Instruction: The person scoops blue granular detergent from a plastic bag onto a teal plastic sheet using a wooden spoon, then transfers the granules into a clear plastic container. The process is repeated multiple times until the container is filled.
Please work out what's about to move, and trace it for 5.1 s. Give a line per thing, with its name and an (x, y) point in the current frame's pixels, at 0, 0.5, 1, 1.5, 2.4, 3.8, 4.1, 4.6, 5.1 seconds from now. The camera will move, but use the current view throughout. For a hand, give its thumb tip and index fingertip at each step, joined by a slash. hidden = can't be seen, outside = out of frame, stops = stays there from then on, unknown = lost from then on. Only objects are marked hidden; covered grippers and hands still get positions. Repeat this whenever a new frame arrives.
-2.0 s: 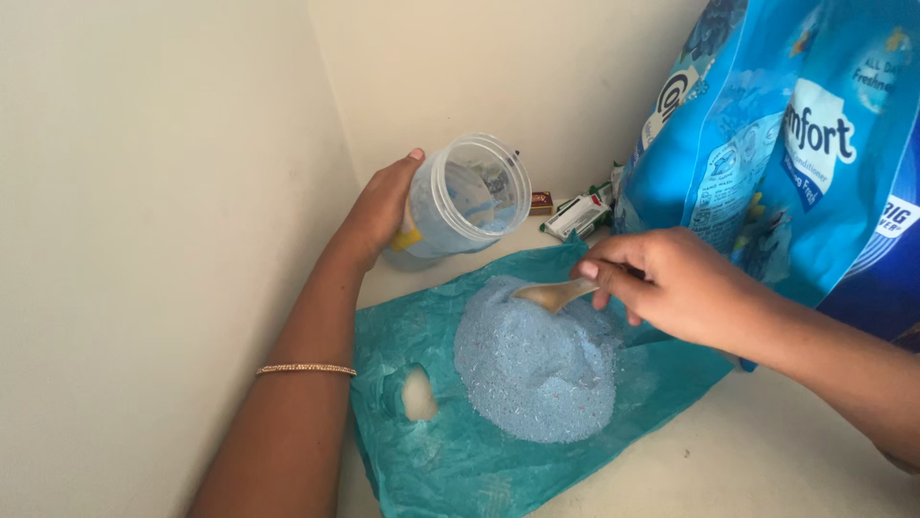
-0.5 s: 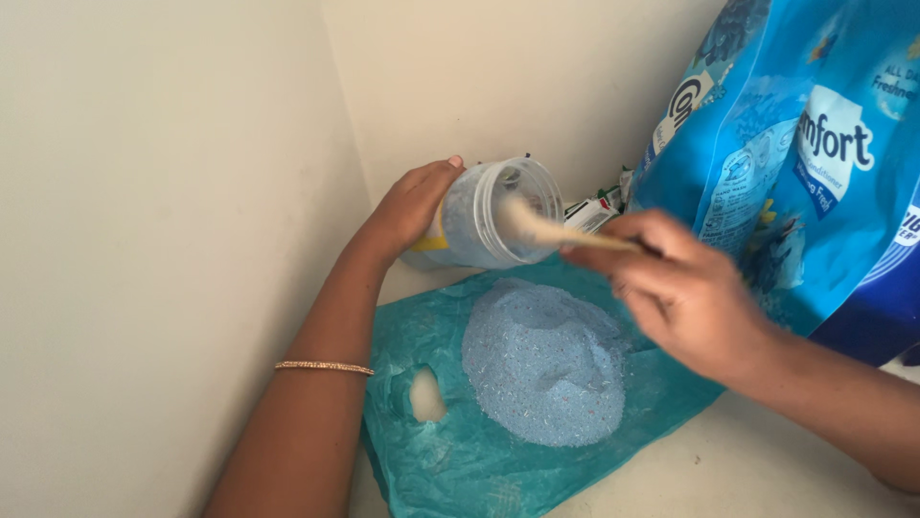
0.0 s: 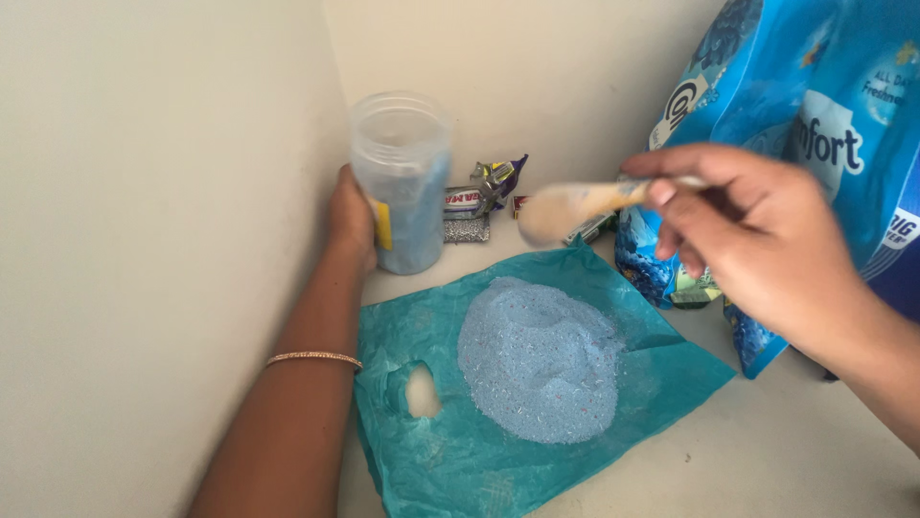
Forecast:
clear plastic jar: (401, 184) (401, 187) (425, 190) (458, 203) (497, 232) (459, 204) (475, 209) (488, 231) (479, 220)
cream-colored spoon: (586, 203) (576, 317) (583, 318) (594, 287) (552, 225) (575, 314) (583, 270) (539, 253) (543, 222)
left hand: (352, 162)/(387, 164) (344, 163)/(380, 164) (370, 158)/(406, 164) (414, 156)/(436, 176) (463, 174)/(475, 190) (415, 157)/(438, 179) (432, 162)/(450, 176) (458, 166)/(469, 188) (442, 163)/(461, 188)
right hand: (653, 194)/(627, 172) (595, 290)/(565, 265) (603, 307)/(586, 287) (641, 265)/(630, 253) (622, 220)/(589, 222) (623, 255)/(603, 268) (671, 208)/(639, 217) (605, 241)/(579, 262) (639, 210)/(606, 218)

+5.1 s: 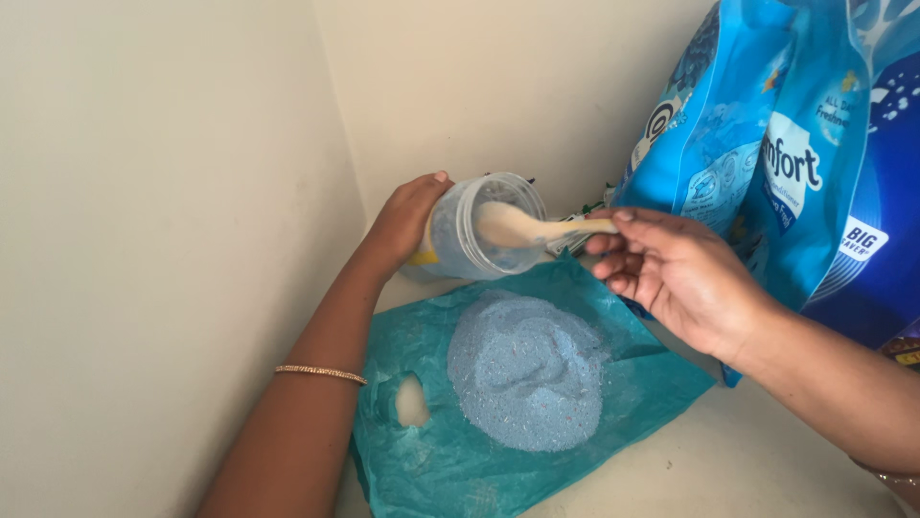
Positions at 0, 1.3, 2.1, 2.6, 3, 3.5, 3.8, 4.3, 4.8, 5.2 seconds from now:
clear plastic jar: (477, 227) (483, 225) (463, 213) (469, 222) (493, 250) (498, 258) (473, 222) stops
cream-colored spoon: (538, 229) (555, 361) (571, 324) (596, 305) (597, 276) (551, 285) (602, 247) (600, 263) (565, 311) (581, 315)
left hand: (441, 174)/(460, 197) (437, 183)/(454, 198) (418, 173)/(429, 177) (426, 179)/(443, 190) (466, 190)/(476, 204) (472, 197)/(481, 208) (437, 176)/(451, 193) stops
right hand: (628, 217)/(597, 225) (578, 359)/(567, 353) (580, 346)/(577, 328) (639, 273)/(620, 286) (653, 255)/(628, 257) (607, 333)/(583, 314) (665, 273)/(647, 252) (660, 262)/(640, 257) (607, 310)/(584, 301) (641, 266)/(617, 282)

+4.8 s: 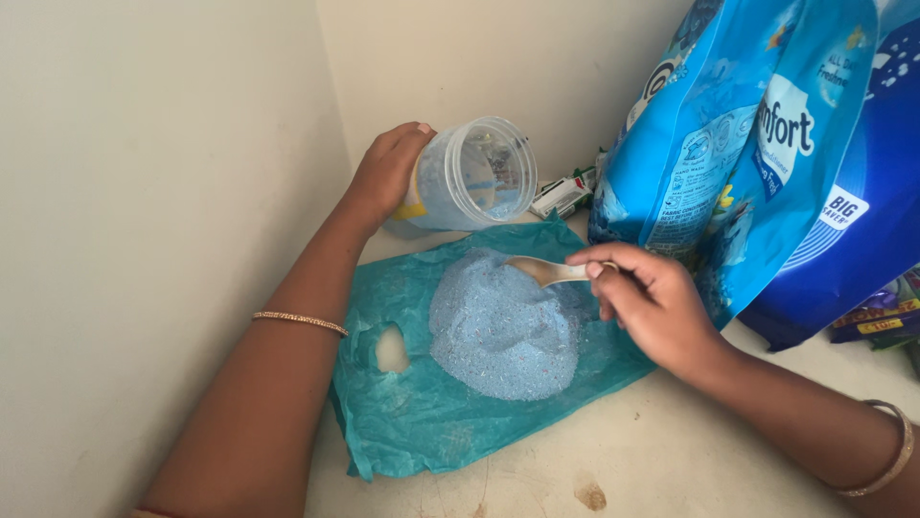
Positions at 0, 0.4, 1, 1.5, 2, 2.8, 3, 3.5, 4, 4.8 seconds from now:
clear plastic jar: (466, 176) (468, 175) (484, 205) (463, 183) (371, 151) (389, 155) (407, 159) (441, 170) (472, 192) (453, 174)
cream-colored spoon: (552, 272) (567, 277) (556, 215) (561, 194) (550, 232) (543, 301) (536, 307) (543, 251) (518, 204) (541, 339)
left hand: (423, 126)/(443, 150) (424, 124)/(442, 148) (457, 143)/(465, 157) (422, 129)/(432, 132) (326, 136)/(358, 131) (339, 136)/(371, 140) (352, 127)/(386, 136) (383, 126)/(405, 147) (428, 131)/(444, 156) (404, 122)/(422, 146)
right hand: (593, 272)/(571, 263) (630, 229)/(605, 246) (634, 223)/(606, 206) (613, 254)/(597, 223) (595, 261)/(581, 228) (578, 295)/(575, 262) (571, 294)/(563, 284) (603, 242)/(585, 228) (582, 209)/(559, 203) (574, 272)/(561, 293)

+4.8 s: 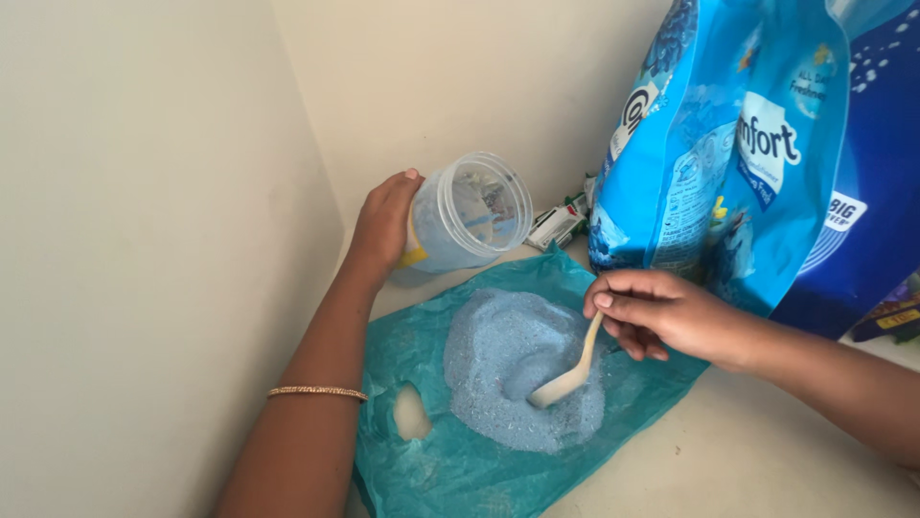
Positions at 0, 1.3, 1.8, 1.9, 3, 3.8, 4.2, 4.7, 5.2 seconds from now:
clear plastic jar: (464, 214) (488, 237) (464, 217) (457, 211) (427, 200) (482, 241) (478, 238) (440, 203) (448, 209)
cream-colored spoon: (578, 371) (544, 265) (572, 252) (582, 285) (549, 335) (534, 259) (546, 251) (547, 337) (548, 345)
left hand: (411, 171)/(429, 190) (430, 173)/(454, 199) (402, 174)/(428, 191) (393, 174)/(423, 191) (371, 174)/(398, 182) (439, 182)/(455, 202) (427, 181)/(447, 199) (382, 178)/(407, 187) (394, 177)/(415, 194)
right hand: (602, 300)/(590, 321) (615, 250)/(586, 253) (647, 227)/(621, 250) (635, 250)/(613, 268) (594, 304)/(581, 294) (609, 249)/(582, 267) (629, 245)/(595, 264) (603, 289)/(589, 305) (598, 304)/(586, 303)

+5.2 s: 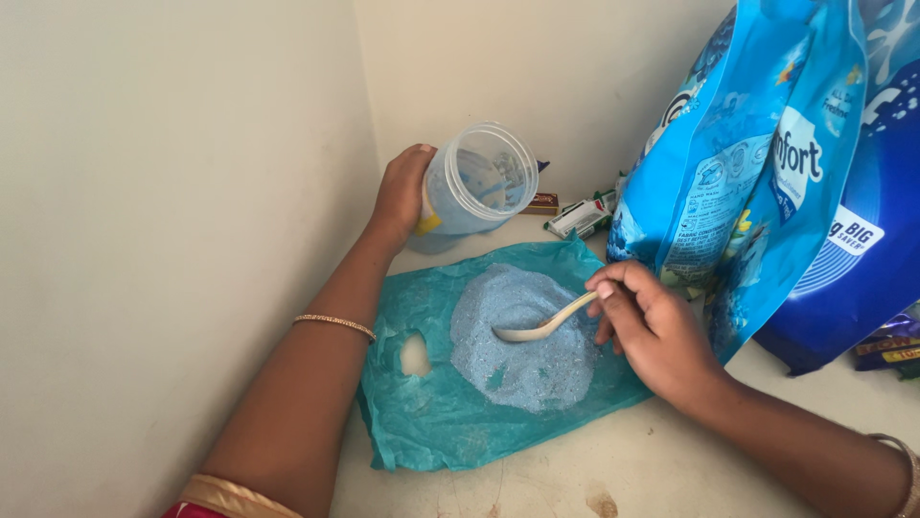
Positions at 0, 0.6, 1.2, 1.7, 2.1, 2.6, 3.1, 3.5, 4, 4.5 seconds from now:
clear plastic jar: (473, 184) (472, 182) (477, 194) (500, 227) (501, 225) (479, 187) (480, 191) (478, 190) (484, 203) (506, 239)
cream-colored spoon: (548, 325) (543, 317) (570, 257) (547, 262) (549, 250) (589, 259) (579, 318) (562, 302) (577, 254) (555, 275)
left hand: (426, 146)/(443, 165) (424, 146)/(441, 164) (436, 153)/(453, 169) (468, 170)/(479, 183) (468, 168)/(478, 183) (426, 147)/(449, 162) (429, 152)/(451, 168) (427, 151)/(450, 166) (443, 156)/(461, 173) (485, 176)/(489, 187)
right hand: (602, 293)/(591, 292) (583, 312)/(585, 300) (654, 238)/(639, 227) (615, 273)/(595, 248) (612, 270)/(598, 292) (669, 227)/(645, 230) (621, 272)/(612, 274) (612, 276)/(599, 272) (658, 226)/(639, 218) (624, 262)/(609, 252)

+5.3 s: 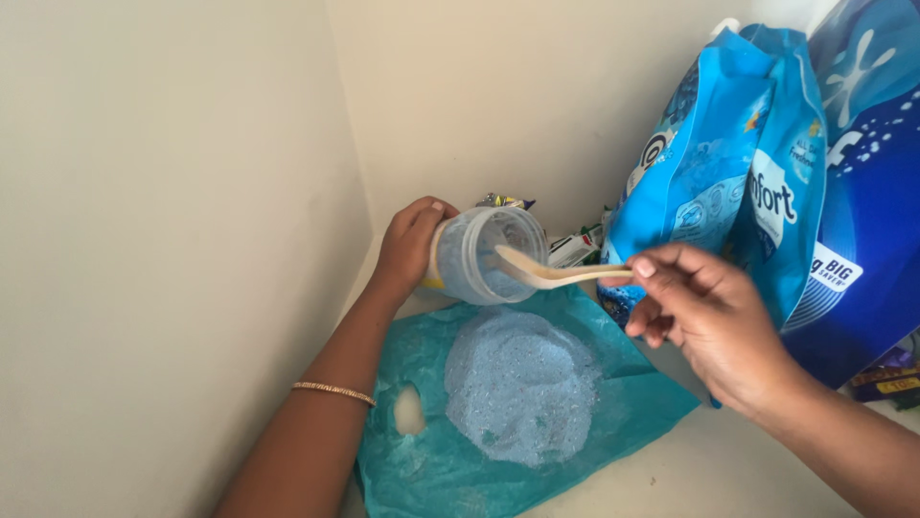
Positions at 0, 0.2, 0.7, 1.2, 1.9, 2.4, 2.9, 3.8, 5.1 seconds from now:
clear plastic jar: (484, 255) (469, 244) (460, 229) (475, 237) (468, 232) (470, 229) (472, 234) (478, 246) (468, 237)
cream-colored spoon: (553, 275) (578, 280) (544, 286) (521, 316) (528, 332) (521, 342) (559, 328) (576, 311) (547, 249)
left hand: (436, 204)/(456, 222) (416, 205)/(438, 216) (406, 203)/(429, 210) (424, 205)/(444, 214) (417, 203)/(437, 211) (419, 203)/(439, 213) (421, 203)/(441, 211) (431, 206)/(450, 219) (418, 202)/(433, 210)
right hand: (648, 269)/(631, 276) (656, 270)/(653, 258) (591, 310)/(581, 303) (569, 348)/(560, 341) (566, 371)/(551, 338) (570, 373)/(555, 356) (595, 337)/(581, 325) (648, 263)/(630, 279) (598, 309)/(576, 289)

